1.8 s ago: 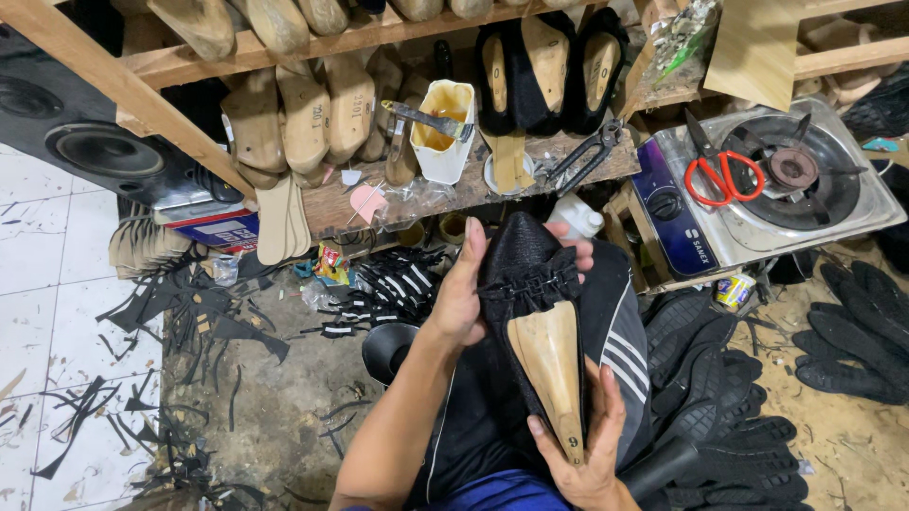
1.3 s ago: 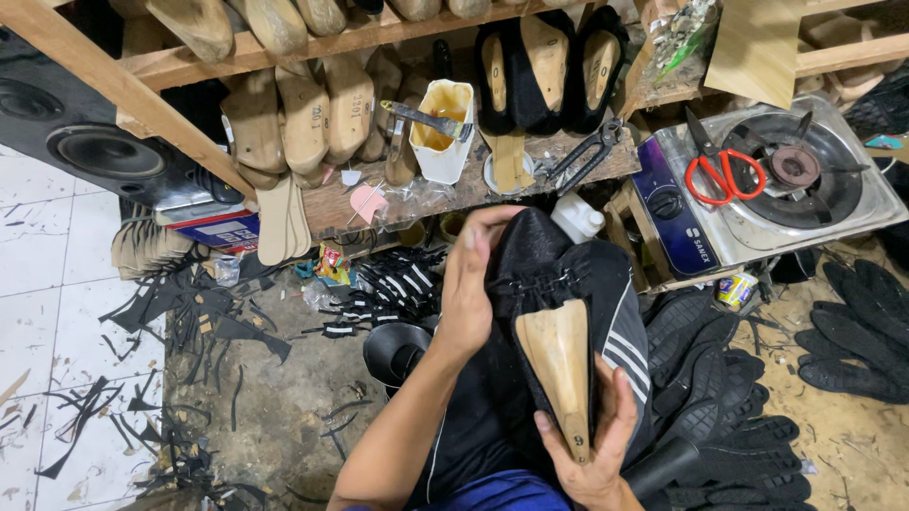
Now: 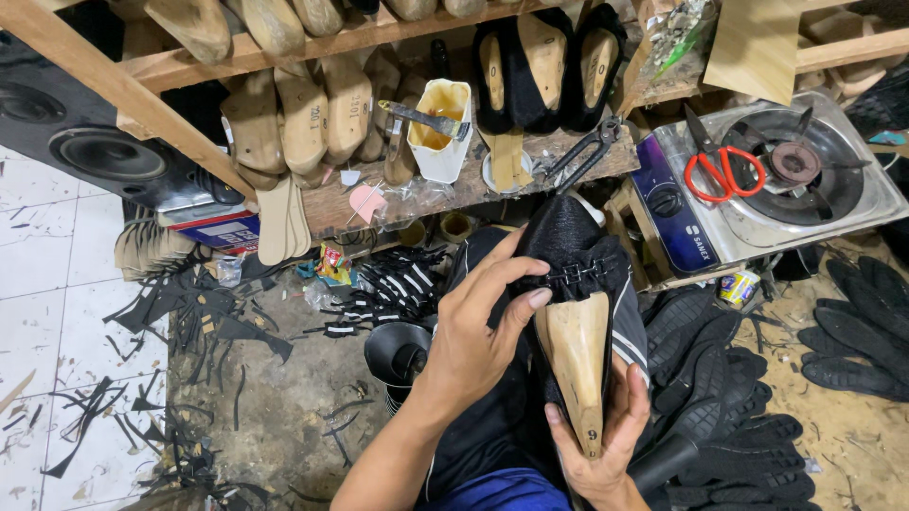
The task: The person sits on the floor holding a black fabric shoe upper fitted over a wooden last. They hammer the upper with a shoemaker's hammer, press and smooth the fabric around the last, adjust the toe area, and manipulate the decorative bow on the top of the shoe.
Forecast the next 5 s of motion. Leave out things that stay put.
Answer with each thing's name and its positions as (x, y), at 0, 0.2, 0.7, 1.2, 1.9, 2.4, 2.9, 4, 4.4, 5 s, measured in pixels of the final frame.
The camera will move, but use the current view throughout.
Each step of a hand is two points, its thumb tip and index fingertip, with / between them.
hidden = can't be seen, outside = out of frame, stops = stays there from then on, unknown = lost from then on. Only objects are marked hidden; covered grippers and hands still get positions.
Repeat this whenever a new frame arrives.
black shoe with bow on wooden last: (572, 321) (572, 321) (573, 323) (564, 323) (567, 323) (551, 328) (563, 310) (589, 298) (571, 329) (578, 254)
left hand: (542, 294)/(539, 266) (542, 292)/(538, 265) (525, 285)/(514, 259) (505, 272)/(505, 266) (488, 246)/(513, 239) (488, 201)/(584, 236) (507, 301)/(521, 313) (478, 446)/(485, 438) (552, 310)/(527, 244) (552, 309)/(561, 207)
right hand: (551, 410)/(634, 368) (550, 409)/(633, 368) (549, 409)/(631, 369) (546, 408)/(627, 366) (547, 411)/(630, 369) (540, 414)/(621, 371) (558, 401)/(641, 356) (574, 378)/(649, 335) (638, 386)/(572, 350) (620, 456)/(639, 376)

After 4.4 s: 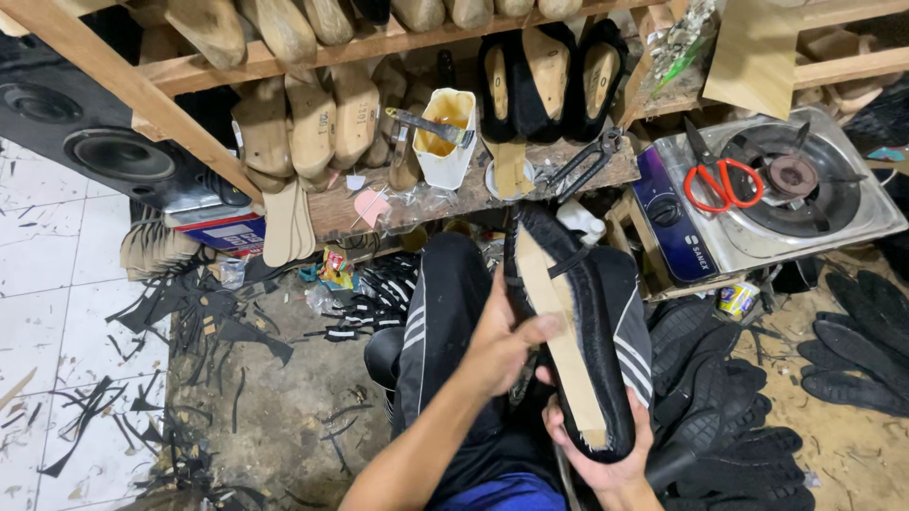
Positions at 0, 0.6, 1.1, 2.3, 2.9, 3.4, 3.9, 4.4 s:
black shoe with bow on wooden last: (571, 334) (578, 261) (543, 265) (542, 261) (545, 260) (542, 256) (569, 263) (567, 311)
shoemaker's hammer with black handle: (568, 483) (568, 483) (622, 425) (668, 322) (697, 302) (660, 284) (593, 495) hidden
left hand: (552, 314)/(529, 249) (552, 315)/(562, 214) (538, 297)/(565, 227) (541, 292)/(567, 229) (537, 282)/(565, 230) (540, 291)/(565, 231) (571, 297)/(562, 211) (494, 206)/(589, 210)
right hand: (636, 391)/(571, 356) (618, 463)/(637, 383) (633, 446)/(635, 407) (617, 324)/(626, 308) (649, 307)/(653, 303) (624, 313)/(638, 312) (641, 452)/(647, 427) (557, 414)/(609, 368)

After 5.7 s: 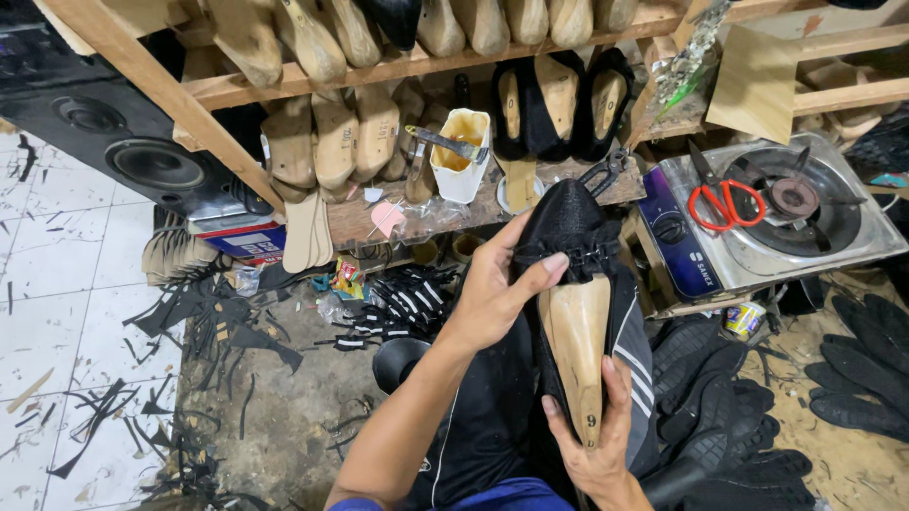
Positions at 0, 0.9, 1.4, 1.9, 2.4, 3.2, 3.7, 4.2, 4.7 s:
black shoe with bow on wooden last: (572, 305) (566, 241) (519, 239) (435, 208) (342, 101) (376, 67) hidden hidden hidden
plain black shoe on wooden last: (393, 20) (393, 20) (393, 20) (393, 20) (393, 20) (393, 20) (393, 20) (393, 20) outside
left hand: (556, 264)/(557, 210) (587, 402)/(523, 298) (542, 344)/(510, 274) (445, 279)/(436, 248) (341, 207)/(340, 156) (342, 168)/(393, 104) unknown
right hand: (549, 400)/(607, 362) (541, 351)/(614, 302) (525, 348)/(579, 288) (550, 334)/(582, 281) (574, 331)/(580, 303) (572, 328)/(569, 313) stops

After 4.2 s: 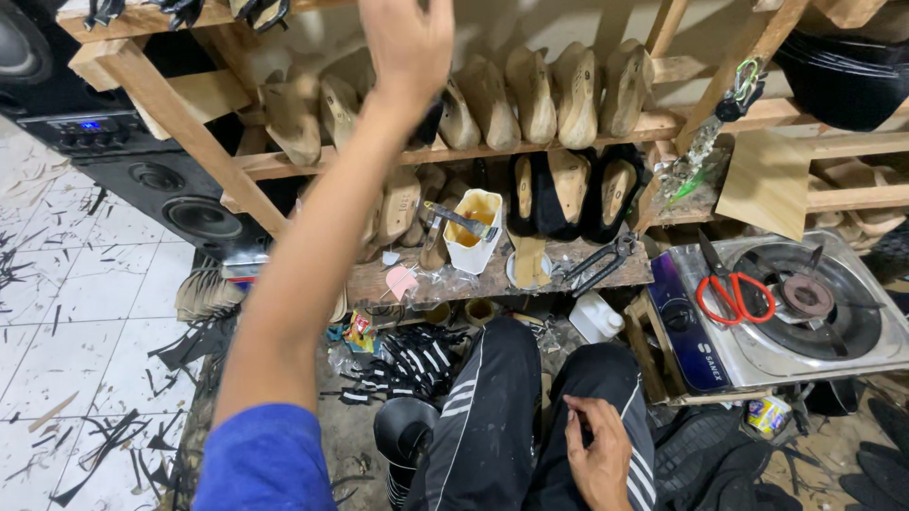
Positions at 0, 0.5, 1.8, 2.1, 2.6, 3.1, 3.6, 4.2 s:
plain black shoe on wooden last: (428, 122) (406, 79) (590, 356) (539, 389) (508, 407) (515, 484) (510, 504) outside
right hand: (572, 414)/(570, 398) (569, 413)/(567, 398) (596, 418)/(598, 374) (544, 458)/(577, 399) (517, 469)/(581, 404) outside/(540, 486) outside/(564, 490) (591, 510)/outside

